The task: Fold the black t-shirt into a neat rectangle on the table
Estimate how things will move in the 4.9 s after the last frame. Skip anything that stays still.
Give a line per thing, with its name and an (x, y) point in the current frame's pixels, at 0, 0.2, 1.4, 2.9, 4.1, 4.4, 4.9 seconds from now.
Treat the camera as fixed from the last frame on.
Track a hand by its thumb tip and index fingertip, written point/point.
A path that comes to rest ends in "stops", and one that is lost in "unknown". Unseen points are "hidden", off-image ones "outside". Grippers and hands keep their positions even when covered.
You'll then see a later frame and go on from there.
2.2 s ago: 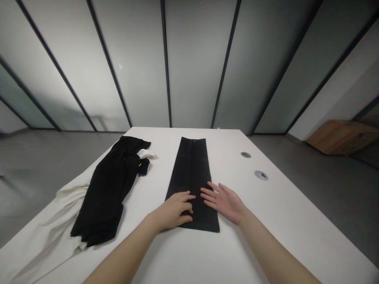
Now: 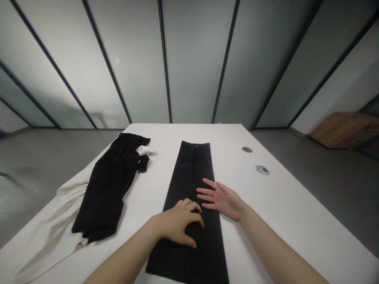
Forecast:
black trousers: (191, 192) (192, 197) (194, 207) (191, 216) (192, 228) (191, 234) (192, 240)
left hand: (197, 253)/(203, 230) (203, 248)/(205, 236) (197, 217)/(204, 205) (193, 208)/(197, 201) (191, 197)/(191, 191) (182, 191)/(185, 187) (177, 189)/(177, 184)
right hand: (213, 182)/(202, 180) (214, 183)/(201, 183) (226, 174)/(219, 169) (201, 202)/(196, 188) (203, 200)/(200, 194) (206, 195)/(199, 190) (207, 196)/(201, 197)

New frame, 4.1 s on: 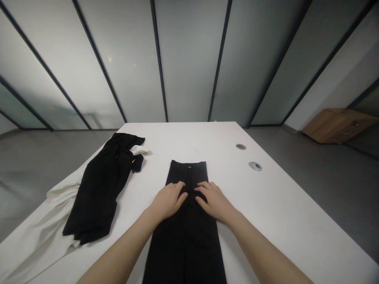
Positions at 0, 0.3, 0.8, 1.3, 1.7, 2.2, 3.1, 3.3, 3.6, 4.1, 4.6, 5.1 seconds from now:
black trousers: (186, 226) (185, 231) (186, 237) (186, 237) (186, 237) (186, 235) (186, 218) (186, 216) (187, 216) (187, 214) stops
left hand: (185, 195)/(186, 189) (176, 189)/(180, 186) (172, 188)/(172, 183) (171, 184)/(166, 181) (170, 181)/(170, 180) (173, 184)/(170, 188) (179, 166)/(179, 159) (183, 167)/(182, 160) (183, 164)/(181, 156) (174, 158)/(173, 155) (167, 157)/(172, 158) (167, 157)/(170, 159)
right hand: (197, 197)/(194, 192) (200, 192)/(194, 188) (200, 193)/(195, 195) (207, 186)/(208, 180) (202, 187)/(202, 186) (204, 186)/(204, 190) (193, 164)/(189, 157) (191, 164)/(188, 160) (188, 163)/(188, 157) (200, 157)/(201, 155) (199, 159)/(200, 164) (200, 153)/(191, 158)

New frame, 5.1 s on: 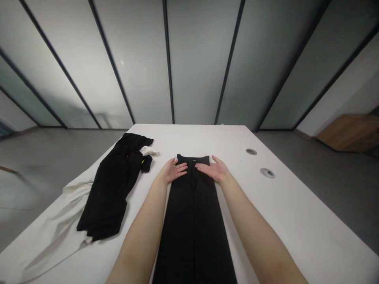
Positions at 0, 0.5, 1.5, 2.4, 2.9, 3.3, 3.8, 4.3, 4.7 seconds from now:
black trousers: (194, 217) (194, 217) (193, 218) (196, 197) (198, 190) (196, 191) (192, 179) (192, 177) (191, 168)
left hand: (176, 159)/(178, 161) (177, 158)/(179, 159) (180, 164)/(180, 159) (182, 170)/(181, 166) (182, 169)/(181, 166) (182, 181)/(181, 174) (179, 173)/(178, 166) (179, 176)/(178, 166) (178, 172)/(177, 165)
right hand: (209, 157)/(200, 161) (201, 161)/(199, 161) (204, 167)/(203, 160) (205, 172)/(206, 170) (212, 167)/(208, 158) (207, 181)/(203, 173) (204, 174)/(202, 168) (204, 176)/(203, 173) (204, 168)/(203, 165)

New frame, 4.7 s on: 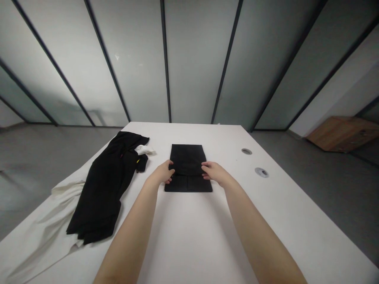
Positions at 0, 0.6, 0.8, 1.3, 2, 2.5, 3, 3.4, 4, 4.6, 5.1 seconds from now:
black trousers: (188, 167) (191, 174) (191, 173) (191, 174) (191, 176) (190, 175) (190, 173) (190, 173) (190, 173) (189, 177) (188, 180)
left hand: (175, 171)/(174, 165) (176, 183)/(174, 181) (173, 182)/(172, 181) (172, 186)/(171, 186) (174, 194)/(176, 190) (167, 200)/(173, 197) (171, 195)/(176, 196) (168, 192)/(174, 192) (172, 199)/(174, 196) (172, 199)/(176, 200) (186, 204)/(190, 190)
right hand: (201, 167)/(200, 165) (209, 185)/(209, 180) (210, 188)/(210, 184) (210, 188)/(210, 185) (210, 191)/(206, 189) (209, 198)/(202, 194) (213, 194)/(205, 192) (215, 194)/(207, 192) (213, 196)/(209, 195) (209, 195)/(209, 199) (199, 203)/(195, 200)

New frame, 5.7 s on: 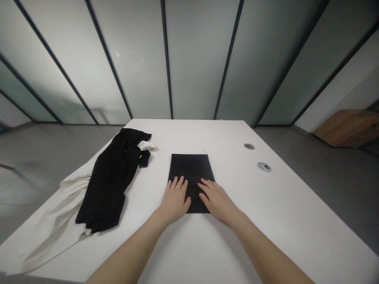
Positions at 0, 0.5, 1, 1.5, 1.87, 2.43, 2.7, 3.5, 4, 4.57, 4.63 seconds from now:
black trousers: (191, 181) (192, 186) (192, 186) (196, 214) (197, 213) (197, 214) (197, 214) (195, 230) stops
left hand: (190, 196)/(191, 184) (167, 171)/(177, 169) (189, 192)/(191, 179) (189, 194)/(192, 189) (184, 186)/(178, 174) (172, 178)/(171, 173) (171, 180)/(171, 175) (190, 192)/(191, 187) (181, 185)/(177, 174) (180, 183)/(178, 182) (180, 182)/(177, 181)
right hand: (201, 193)/(197, 187) (212, 177)/(208, 170) (196, 195)/(191, 182) (196, 194)/(192, 191) (202, 187)/(203, 175) (215, 182)/(215, 175) (218, 182)/(216, 178) (197, 195)/(192, 185) (202, 189)/(202, 178) (209, 186)/(209, 186) (208, 185)/(209, 185)

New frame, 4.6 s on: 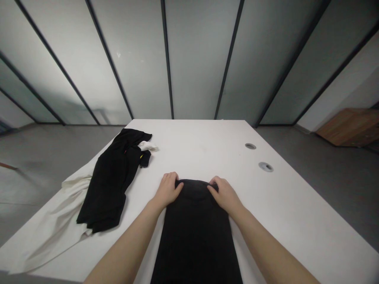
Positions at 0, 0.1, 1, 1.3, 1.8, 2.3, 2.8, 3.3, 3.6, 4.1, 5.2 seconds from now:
black trousers: (196, 230) (196, 230) (197, 225) (197, 225) (197, 226) (197, 219) (196, 211) (197, 199) (200, 205) (197, 178) (197, 178)
left hand: (181, 183)/(179, 182) (181, 182)/(178, 181) (175, 172)/(172, 170) (176, 174)/(171, 179) unknown
right hand: (210, 186)/(210, 186) (209, 185)/(210, 185) (218, 177)/(220, 171) (217, 180)/(219, 185) (213, 181)/(212, 185) (213, 184)/(209, 180) (217, 176)/(220, 168) (215, 180)/(214, 169) (213, 194)/(210, 196) (214, 188)/(212, 189) (213, 182)/(209, 181)

